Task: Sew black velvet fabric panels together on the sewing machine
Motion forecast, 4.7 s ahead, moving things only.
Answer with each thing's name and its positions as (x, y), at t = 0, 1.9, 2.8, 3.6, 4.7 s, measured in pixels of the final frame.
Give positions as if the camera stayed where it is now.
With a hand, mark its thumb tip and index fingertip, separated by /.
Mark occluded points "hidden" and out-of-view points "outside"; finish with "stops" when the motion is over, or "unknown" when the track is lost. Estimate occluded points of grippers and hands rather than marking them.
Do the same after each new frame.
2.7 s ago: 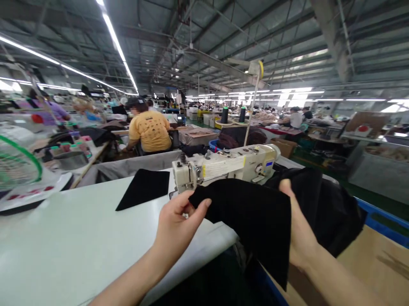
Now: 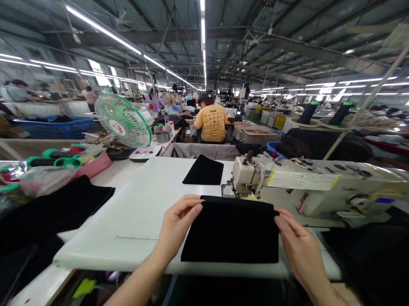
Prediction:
black velvet fabric panel: (233, 229) (212, 241) (224, 231) (224, 202) (213, 176)
left hand: (202, 206)/(204, 205) (224, 190)/(222, 191) (235, 196)/(236, 194) (239, 238)/(246, 239) (225, 194)/(231, 191)
right hand: (274, 219)/(271, 214) (255, 283)/(256, 274) (257, 262)/(247, 261) (251, 240)/(241, 235) outside

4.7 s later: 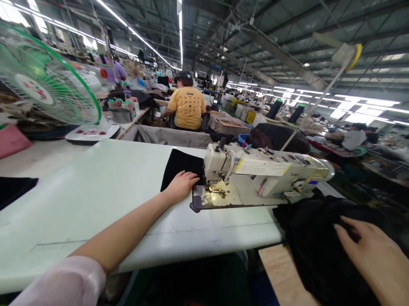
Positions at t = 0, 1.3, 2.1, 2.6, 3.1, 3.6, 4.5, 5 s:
black velvet fabric panel: (182, 166) (156, 161) stops
black velvet fabric panel: hidden (298, 265) (210, 247) (192, 241) (187, 230) (195, 230) (202, 221) (206, 219)
left hand: (194, 184)/(201, 181) (247, 208)/(244, 212) unknown
right hand: (327, 224)/(329, 221) (322, 241)/(270, 229) (354, 244)/(332, 229) (226, 252)/(234, 269) (213, 211)/(218, 211) (229, 211)/(230, 207) (245, 204)/(243, 202) (245, 200)/(243, 199)

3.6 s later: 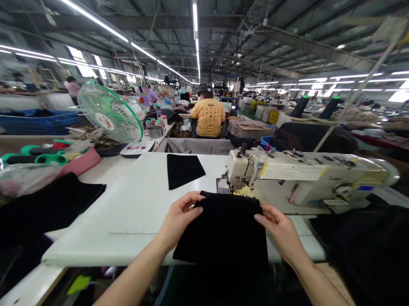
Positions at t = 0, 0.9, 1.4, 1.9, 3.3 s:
black velvet fabric panel: (224, 229) (233, 212) (288, 210) (270, 212) (236, 204)
left hand: (203, 208)/(203, 201) (202, 193)/(198, 194) (202, 196)/(192, 195) (195, 176)/(187, 175) (240, 237)/(241, 237)
right hand: (256, 214)/(257, 210) (272, 208)/(271, 206) (272, 203)/(271, 202) (260, 233)/(263, 227) (254, 256)/(241, 248)

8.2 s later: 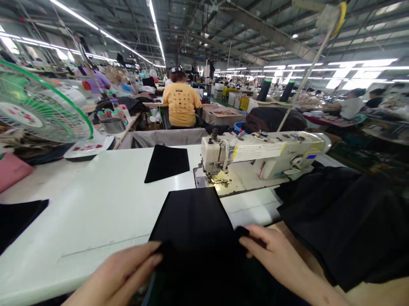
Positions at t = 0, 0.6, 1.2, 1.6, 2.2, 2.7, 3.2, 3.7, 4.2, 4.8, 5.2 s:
black velvet fabric panel: (195, 231) (188, 218) (203, 218) (204, 215) (206, 214) (210, 221) (190, 231) (195, 216) (195, 213) (190, 185) (186, 170)
right hand: (239, 238)/(240, 248) (213, 199)/(214, 200) (236, 196)/(232, 192) (241, 194)/(239, 193) (242, 192)/(242, 193) (241, 199)/(244, 197) (223, 240)/(219, 243) (229, 230)/(222, 233) (228, 232)/(220, 233) (219, 209)/(213, 207) (214, 189)/(210, 188)

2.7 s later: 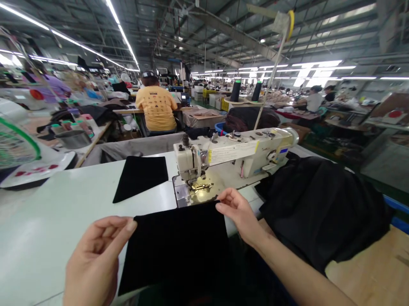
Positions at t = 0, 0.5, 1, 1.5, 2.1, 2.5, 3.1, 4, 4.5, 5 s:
black velvet fabric panel: (176, 247) (159, 260) (170, 237) (168, 234) (161, 201) (158, 184) (147, 177) (142, 175) stops
black velvet fabric panel: hidden hidden hidden hidden hidden hidden hidden (308, 216) (305, 213) (319, 202)
left hand: (135, 223)/(122, 222) (181, 195)/(182, 195) (186, 190)/(185, 186) (186, 194)/(186, 189) (188, 225)/(197, 217) (185, 198)/(191, 195) (173, 189)/(179, 182) (170, 203)/(177, 195) unknown
right hand: (216, 209)/(220, 205) (205, 256)/(200, 262) (211, 243)/(204, 248) (210, 245)/(202, 249) (200, 220)/(194, 220) (195, 199)/(190, 199) (293, 206)/(290, 193) (306, 206)/(308, 205) (308, 204)/(304, 208) (363, 157)/(374, 159)

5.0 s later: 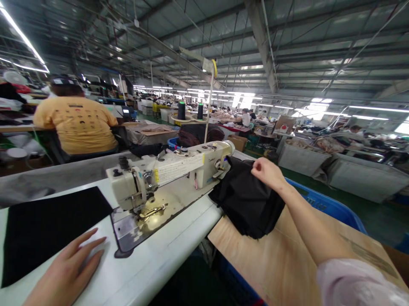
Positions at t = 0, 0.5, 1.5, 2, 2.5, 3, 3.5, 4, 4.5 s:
black velvet fabric panel: (249, 197) (221, 211) outside hidden outside (106, 286) (106, 298) (118, 282) (109, 283)
left hand: (96, 253)/(107, 239) (141, 258)/(130, 222) (28, 247)/(36, 248) unknown
right hand: (264, 160)/(268, 161) (219, 180)/(221, 181) (135, 230)/(144, 231) (168, 247)/(156, 254) (159, 282)/(163, 285) (142, 236)/(141, 235) (159, 235)/(163, 233) (168, 224)/(170, 219) (164, 226)/(169, 222)

